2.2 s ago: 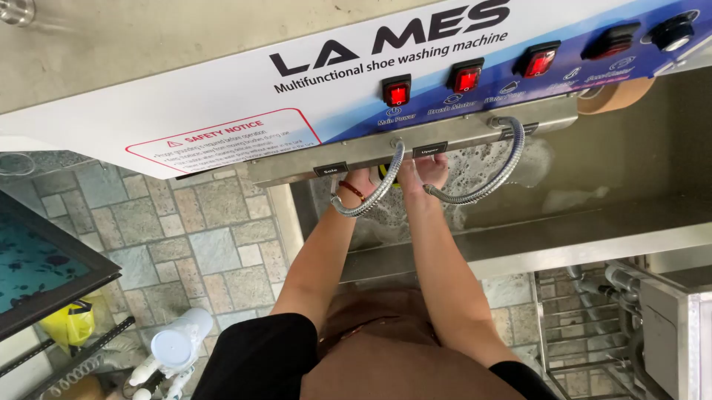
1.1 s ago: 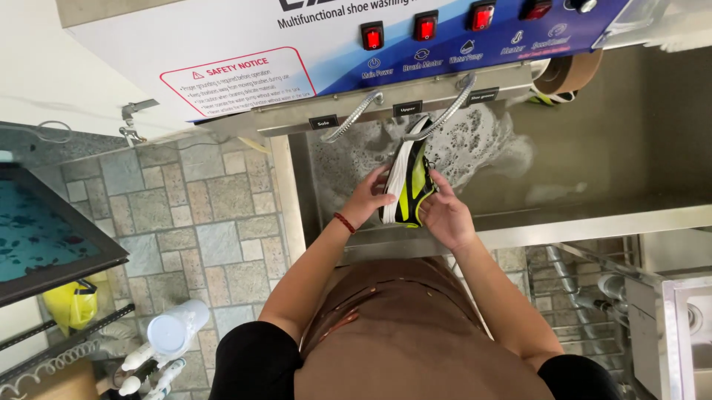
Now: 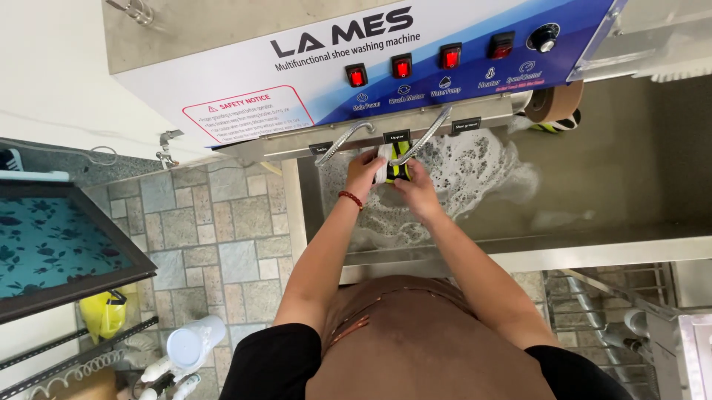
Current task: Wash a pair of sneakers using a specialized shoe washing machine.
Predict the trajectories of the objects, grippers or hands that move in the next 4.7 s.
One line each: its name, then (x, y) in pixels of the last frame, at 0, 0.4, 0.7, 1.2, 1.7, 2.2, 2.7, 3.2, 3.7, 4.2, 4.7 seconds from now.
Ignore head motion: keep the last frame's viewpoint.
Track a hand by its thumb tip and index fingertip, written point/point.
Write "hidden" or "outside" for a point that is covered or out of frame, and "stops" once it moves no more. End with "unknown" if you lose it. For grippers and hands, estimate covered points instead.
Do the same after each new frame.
neon yellow and black sneaker with white sole: (395, 162) (390, 154) (392, 157) (396, 178) (400, 198) (402, 192) (400, 191) (400, 190) (397, 190) (391, 184) (400, 185)
left hand: (383, 159)/(382, 150) (384, 163)/(383, 152) (388, 157)/(383, 159) (394, 172)/(388, 160) (386, 165)/(396, 166) (387, 160)/(391, 164) (383, 160)/(391, 161) (381, 162)/(388, 163) (377, 161)/(386, 163) (371, 158)/(388, 158) (397, 157)/(405, 157)
right hand: (397, 181)/(399, 159) (393, 164)/(398, 153) (392, 157)/(402, 152) (409, 171)/(410, 164) (410, 205)/(429, 183) (391, 211)/(409, 178) (389, 212)/(406, 179) (391, 210)/(411, 178) (389, 209)/(406, 176) (388, 205)/(404, 175) (415, 192)/(421, 173)

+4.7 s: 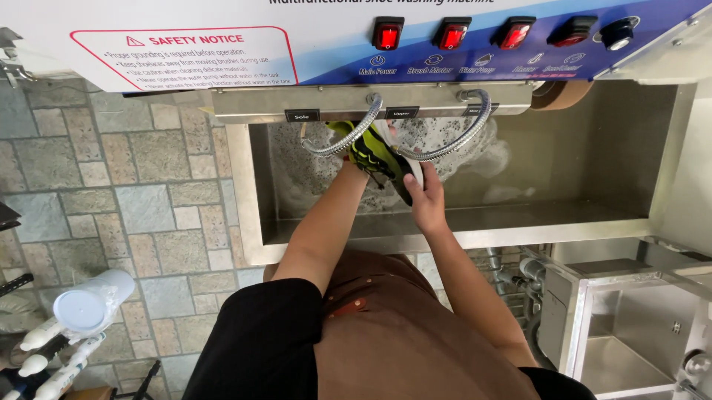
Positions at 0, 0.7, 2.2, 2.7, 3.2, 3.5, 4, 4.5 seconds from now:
neon yellow and black sneaker with white sole: (380, 157) (382, 170) (381, 163) (379, 156) (384, 156) (383, 164) (381, 167) (366, 167)
left hand: (375, 116)/(384, 116) (376, 124)/(380, 130) (357, 123)/(359, 119) (345, 111)/(354, 118) (353, 108)/(370, 109) (368, 124)/(376, 121) (359, 172)/(336, 128) (348, 180)/(315, 162)
right hand: (409, 176)/(415, 151) (411, 205)/(417, 174) (386, 181)/(366, 182) (398, 157)/(371, 154) (390, 171)/(367, 167) (388, 186)/(364, 186) (437, 180)/(416, 182) (363, 142)/(369, 117)

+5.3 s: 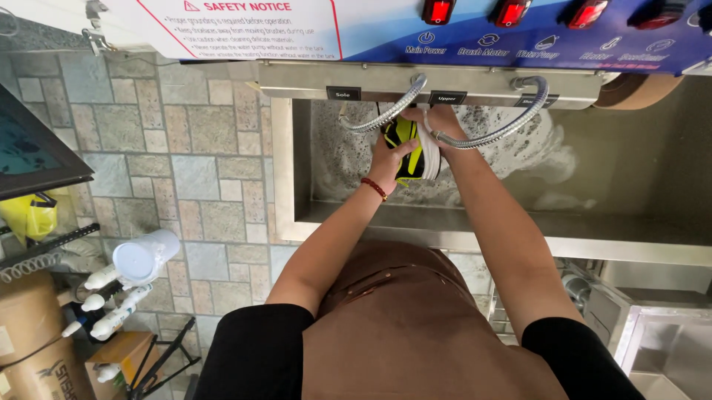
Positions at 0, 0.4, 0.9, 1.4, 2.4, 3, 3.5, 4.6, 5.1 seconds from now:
neon yellow and black sneaker with white sole: (413, 147) (415, 155) (413, 163) (392, 182) (421, 226) (521, 201) (553, 164) (554, 150) (552, 165)
left hand: (415, 142)/(404, 123) (420, 162)/(405, 134) (421, 188)/(401, 146) (390, 224)/(373, 164) (396, 253)/(402, 203) (541, 156)/(537, 142) (552, 118)/(548, 100) (545, 109)/(543, 100) (549, 127)/(544, 108)
right hand: (405, 111)/(408, 104) (408, 130)/(412, 118) (409, 158)/(411, 140) (417, 189)/(412, 157) (422, 243)/(429, 222) (554, 211)/(543, 194) (590, 158)/(585, 140) (591, 141)/(580, 124) (592, 165)/(590, 142)

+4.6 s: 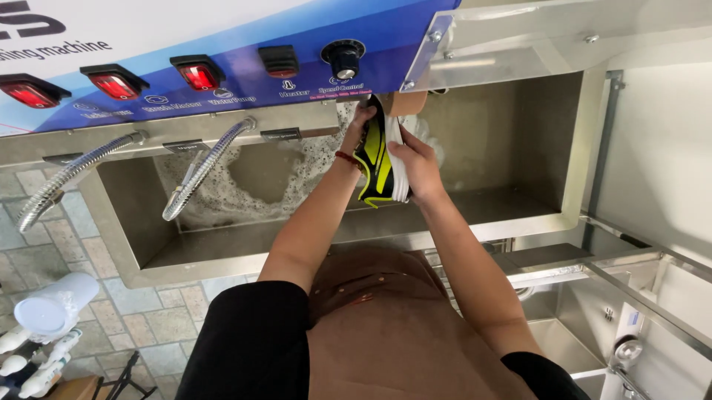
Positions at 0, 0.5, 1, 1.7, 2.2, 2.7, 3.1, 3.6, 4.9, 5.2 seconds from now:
neon yellow and black sneaker with white sole: (382, 153) (381, 169) (387, 178) (390, 169) (390, 170) (387, 161) (379, 155) (384, 159) (389, 161) (389, 161)
left hand: (372, 112)/(375, 101) (379, 129)/(379, 107) (385, 140)/(390, 115) (396, 139)/(389, 114) (396, 131)/(388, 105) (369, 105)/(376, 95) (356, 95)/(369, 99) (362, 100)/(374, 102) (360, 101)/(371, 93) (363, 100)/(377, 101)
right hand: (393, 147)/(391, 129) (394, 173)/(399, 146) (400, 189)/(405, 159) (408, 190)/(409, 164) (409, 183)/(408, 159) (403, 168)/(405, 144) (392, 144)/(396, 127) (397, 158)/(401, 137) (407, 168)/(401, 150) (407, 176)/(405, 154)

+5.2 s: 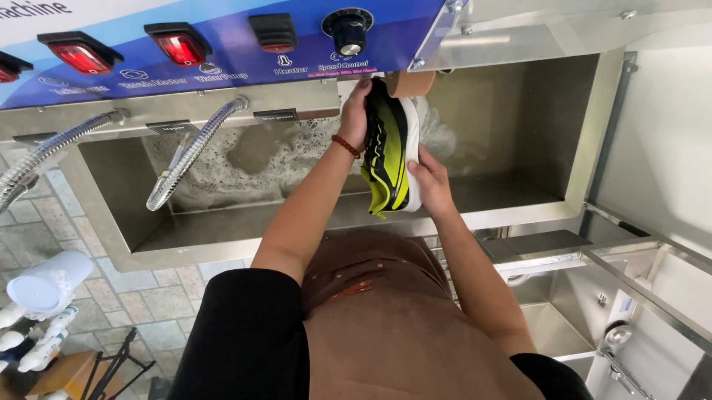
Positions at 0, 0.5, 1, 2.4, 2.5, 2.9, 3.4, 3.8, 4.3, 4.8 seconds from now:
neon yellow and black sneaker with white sole: (392, 148) (394, 152) (397, 155) (427, 142) (424, 142) (417, 137) (411, 132) (412, 129) (423, 121) (431, 115)
left hand: (365, 82)/(380, 82) (374, 88)/(388, 83) (377, 91)/(389, 86) (396, 111)/(396, 105) (393, 110)/(392, 105) (382, 106)/(380, 99) (364, 104)/(361, 92) (361, 101)/(355, 87) (363, 118)/(360, 106) (373, 123)/(380, 96)
right hand: (410, 165)/(409, 141) (415, 169)/(412, 146) (417, 173)/(414, 149) (451, 123)/(435, 125) (448, 121)/(435, 124) (440, 115)/(428, 120) (425, 105)/(422, 114) (423, 104)/(420, 106) (467, 110)/(452, 88) (480, 78)/(471, 70)

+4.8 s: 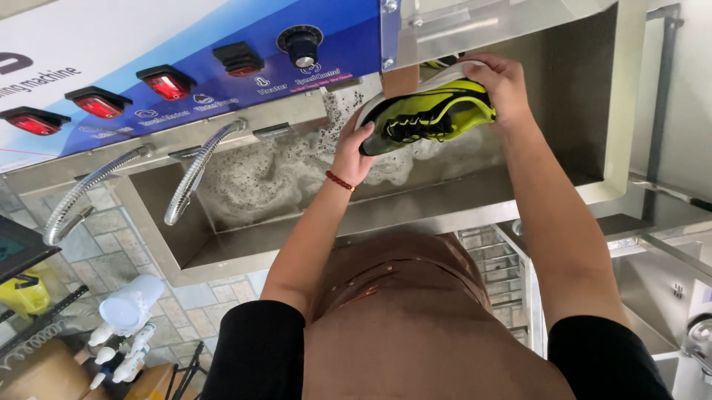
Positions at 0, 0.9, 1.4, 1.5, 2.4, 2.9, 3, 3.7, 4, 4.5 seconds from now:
neon yellow and black sneaker with white sole: (426, 112) (433, 116) (444, 111) (444, 116) (424, 164) (449, 185) (452, 176) (446, 130) (449, 131) (426, 139)
left hand: (370, 127)/(376, 101) (377, 123)/(384, 101) (391, 122)/(397, 104) (393, 121)/(398, 104) (374, 182)/(375, 140) (403, 204)/(402, 160) (413, 191)/(412, 149) (414, 106)/(408, 101) (417, 102)/(410, 96) (387, 124)/(380, 114)
right hand: (468, 68)/(460, 62) (477, 70)/(468, 65) (494, 72)/(485, 69) (496, 73)/(487, 68) (482, 138)/(472, 126) (529, 168)/(518, 150) (531, 160)/(518, 147) (504, 123)/(495, 126) (508, 121)/(500, 128) (495, 126)/(482, 127)

